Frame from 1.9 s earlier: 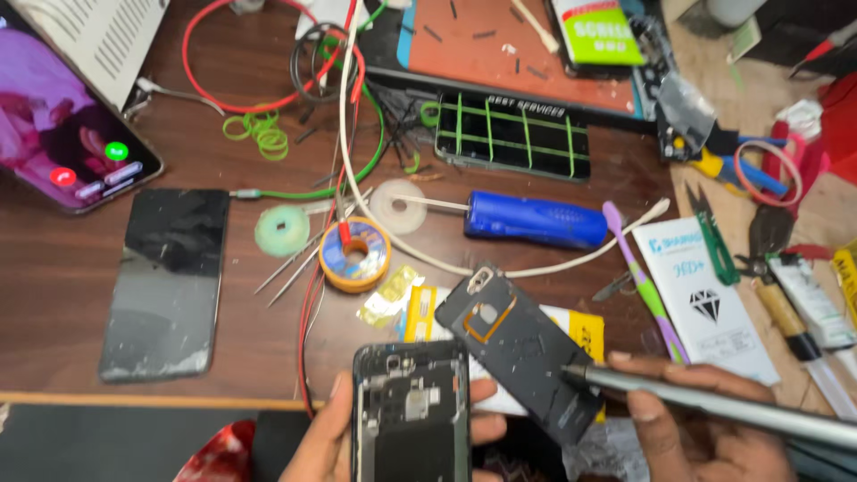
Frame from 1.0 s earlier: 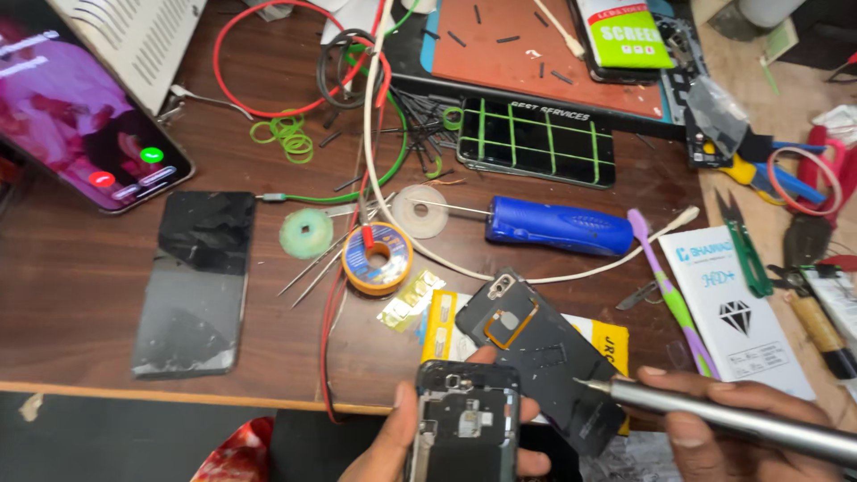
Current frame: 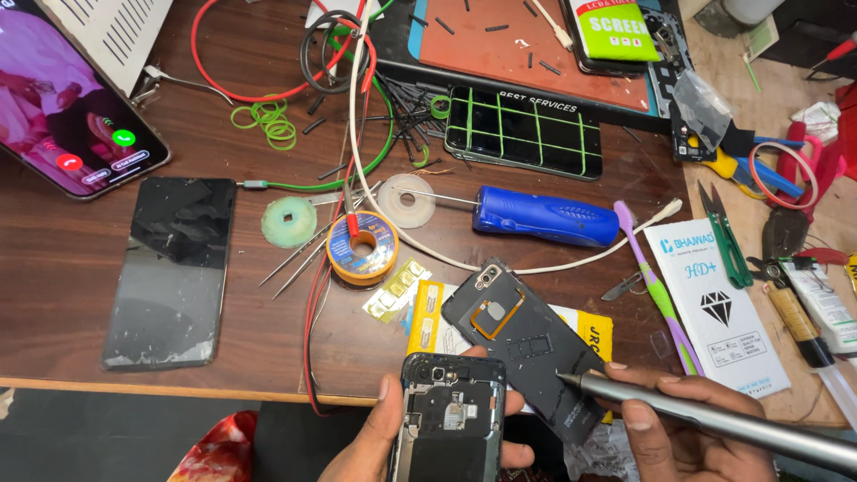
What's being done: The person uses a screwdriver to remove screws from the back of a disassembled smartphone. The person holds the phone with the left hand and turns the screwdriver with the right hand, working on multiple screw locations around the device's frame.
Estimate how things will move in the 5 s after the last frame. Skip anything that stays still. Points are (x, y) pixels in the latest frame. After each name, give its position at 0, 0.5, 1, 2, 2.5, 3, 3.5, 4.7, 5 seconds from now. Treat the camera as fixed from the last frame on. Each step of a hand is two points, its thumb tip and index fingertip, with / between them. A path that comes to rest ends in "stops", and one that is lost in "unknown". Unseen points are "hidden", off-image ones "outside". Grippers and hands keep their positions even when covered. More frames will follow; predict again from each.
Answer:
opened smartphone without back cover: (450, 439) (455, 439) (449, 437) (458, 420) (469, 420) (465, 428) stops
silver pen-style screwdriver: (716, 420) (714, 416) (691, 410) (637, 403) (586, 403) (579, 405) stops
left hand: (382, 371)/(473, 358) (393, 374)/(481, 360) (382, 374)/(483, 376) (392, 375)/(469, 346) (413, 376)/(492, 357) (406, 375)/(489, 359) stops
right hand: (640, 392)/(674, 380) (657, 397)/(694, 383) (619, 389)/(652, 374) (655, 375)/(603, 372) (580, 396)/(574, 378) (549, 399)/(570, 363) (550, 393)/(575, 360) stops

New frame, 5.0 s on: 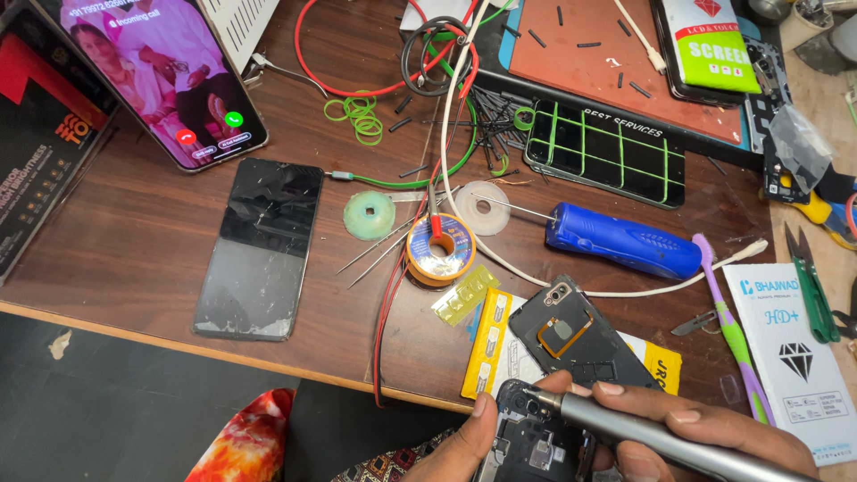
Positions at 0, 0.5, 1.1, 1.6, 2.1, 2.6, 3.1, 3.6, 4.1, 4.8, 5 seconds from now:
opened smartphone without back cover: (536, 450) (535, 457) (528, 452) (527, 447) (548, 480) (432, 421) (472, 407) (472, 410) (468, 408) (472, 397) (482, 394)
silver pen-style screwdriver: (669, 442) (620, 456) (604, 443) (568, 446) (781, 457) (774, 439) (785, 446) (771, 432) (766, 437) (771, 441) (785, 453)
left hand: (480, 387)/(563, 383) (484, 403)/(553, 382) (484, 415)/(549, 387) (489, 410)/(569, 389) (445, 406)/(542, 389) (355, 367)/(468, 348) (372, 350)/(505, 339) (419, 383)/(505, 354) (442, 392)/(503, 356) (519, 437)/(512, 349) (546, 447)/(527, 340)
right hand: (640, 431)/(671, 397) (645, 438)/(587, 411) (643, 441)/(595, 419) (616, 452)/(577, 413) (696, 428)/(735, 412) (663, 406)/(701, 390) (680, 416)/(718, 399) (646, 400)/(682, 380) (640, 401)/(677, 383) (683, 417)/(717, 399) (742, 437)/(774, 417)

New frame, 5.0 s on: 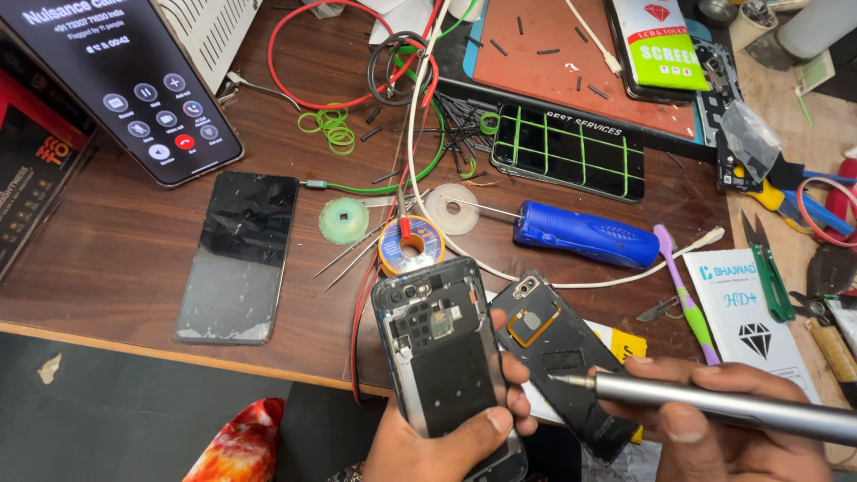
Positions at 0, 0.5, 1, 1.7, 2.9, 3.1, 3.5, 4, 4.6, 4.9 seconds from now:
opened smartphone without back cover: (449, 371) (451, 369) (453, 371) (447, 373) (476, 389) (477, 391) (486, 391) (481, 393) (477, 394) (436, 385)
silver pen-style screwdriver: (716, 403) (704, 413) (694, 414) (682, 462) (674, 434) (672, 436) (668, 429) (674, 429) (674, 425) (759, 375)
left hand: (506, 414)/(490, 320) (512, 403)/(491, 308) (513, 401)/(496, 310) (515, 403)/(491, 313) (553, 465)/(539, 378) (555, 466)/(539, 378) (551, 477)/(543, 389) (546, 473)/(540, 393) (542, 470)/(535, 393) (482, 442)/(482, 345)
right hand: (680, 392)/(709, 373) (669, 409)/(694, 379) (661, 409)/(680, 383) (644, 444)/(685, 416) (628, 402)/(693, 389) (626, 397)/(690, 383) (616, 389)/(671, 371) (607, 384)/(667, 371) (600, 391)/(652, 370) (693, 358)/(739, 338)

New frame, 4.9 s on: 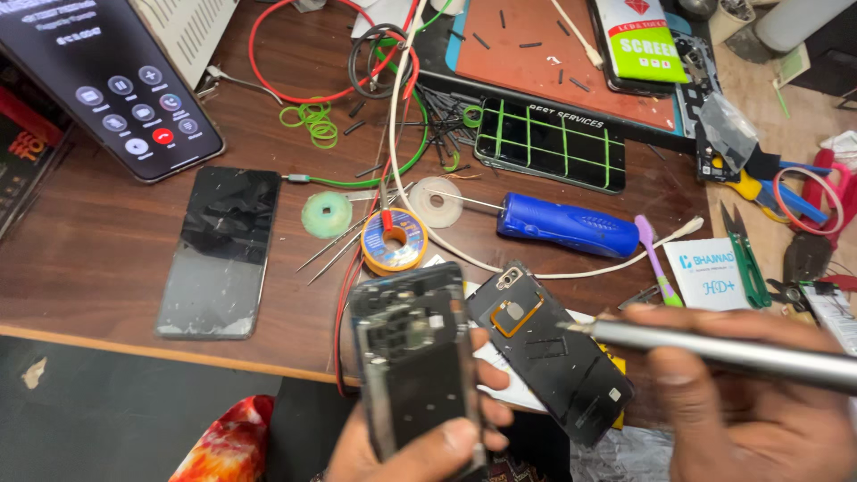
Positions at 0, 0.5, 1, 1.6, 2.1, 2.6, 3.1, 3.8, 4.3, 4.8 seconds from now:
opened smartphone without back cover: (418, 372) (414, 368) (404, 361) (408, 356) (409, 357) (441, 342) (444, 328) (440, 324) (445, 334) (448, 344)
silver pen-style screwdriver: (723, 353) (686, 363) (685, 354) (685, 356) (684, 359) (709, 359) (686, 353) (674, 368) (688, 386) (698, 399)
left hand: (461, 425)/(464, 333) (403, 391)/(454, 327) (431, 377)/(441, 319) (435, 369)/(444, 311) (435, 367)/(447, 306) (500, 365)/(481, 284) (510, 351)/(489, 269) (507, 346)/(485, 268) (513, 359)/(488, 277) (520, 375)/(492, 288)
right hand: (662, 339)/(705, 319) (574, 358)/(598, 330) (580, 354)/(603, 326) (591, 355)/(613, 330) (594, 355)/(617, 332) (677, 351)/(701, 324) (654, 351)/(674, 323) (633, 356)/(667, 337) (642, 371)/(680, 355) (636, 389)/(670, 364)

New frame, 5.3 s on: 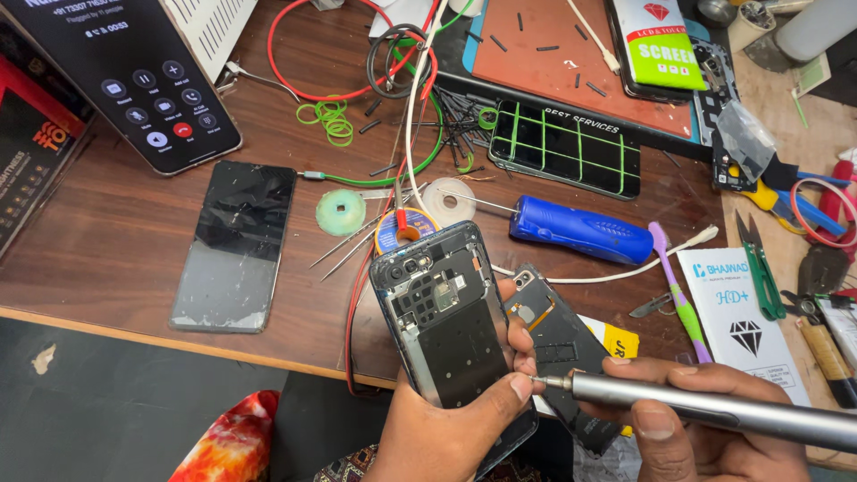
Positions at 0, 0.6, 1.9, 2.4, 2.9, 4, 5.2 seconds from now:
opened smartphone without back cover: (453, 345) (449, 342) (435, 327) (428, 327) stops
silver pen-style screwdriver: (703, 407) (696, 405) (690, 440) (660, 432) (650, 434) (646, 425) (643, 420)
left hand: (526, 380)/(499, 289) (519, 376)/(494, 289) (428, 306)/(478, 263) (408, 300)/(471, 260) stops
right hand: (652, 390)/(688, 375) (648, 387)/(683, 378) (649, 409)/(692, 397) (599, 412)/(636, 392) (588, 412)/(626, 391) (588, 409)/(617, 388) (589, 400)/(617, 380)

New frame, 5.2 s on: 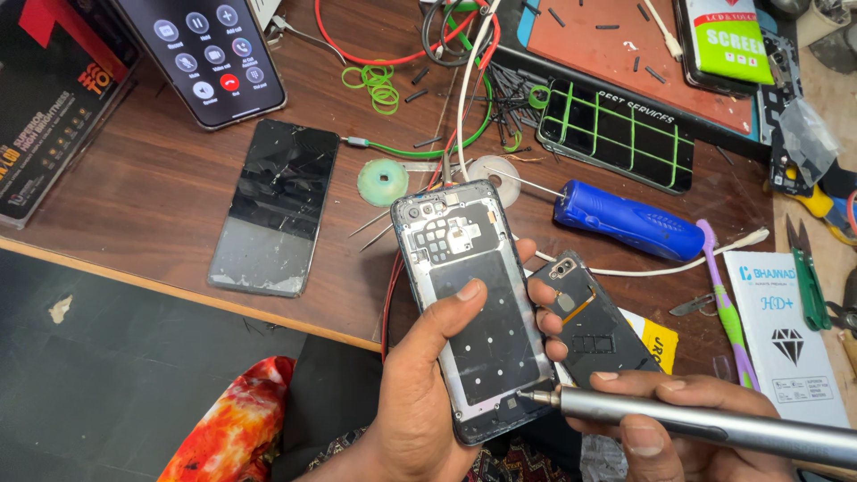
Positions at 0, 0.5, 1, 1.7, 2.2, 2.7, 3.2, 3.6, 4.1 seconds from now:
opened smartphone without back cover: (475, 312) (479, 309) (482, 310) (486, 311) (498, 306) (514, 332) (522, 331) (515, 328) (493, 319)
silver pen-style screwdriver: (699, 424) (702, 415) (703, 419) (706, 427) (709, 430) (755, 456) (773, 467) (759, 463) (630, 448)
left hand: (468, 285)/(525, 250) (470, 282)/(527, 250) (476, 282)/(529, 250) (497, 297)/(535, 251) (562, 373)/(537, 254) (574, 400)/(558, 278) (579, 417)/(572, 281) (572, 412)/(569, 276) (522, 322)/(540, 264)
right hand: (640, 399)/(671, 381) (643, 394)/(674, 376) (638, 401)/(669, 376) (634, 406)/(663, 375) (668, 422)/(692, 391) (707, 443)/(751, 422) (729, 447)/(778, 430) (708, 438)/(763, 419) (652, 450)/(626, 401)

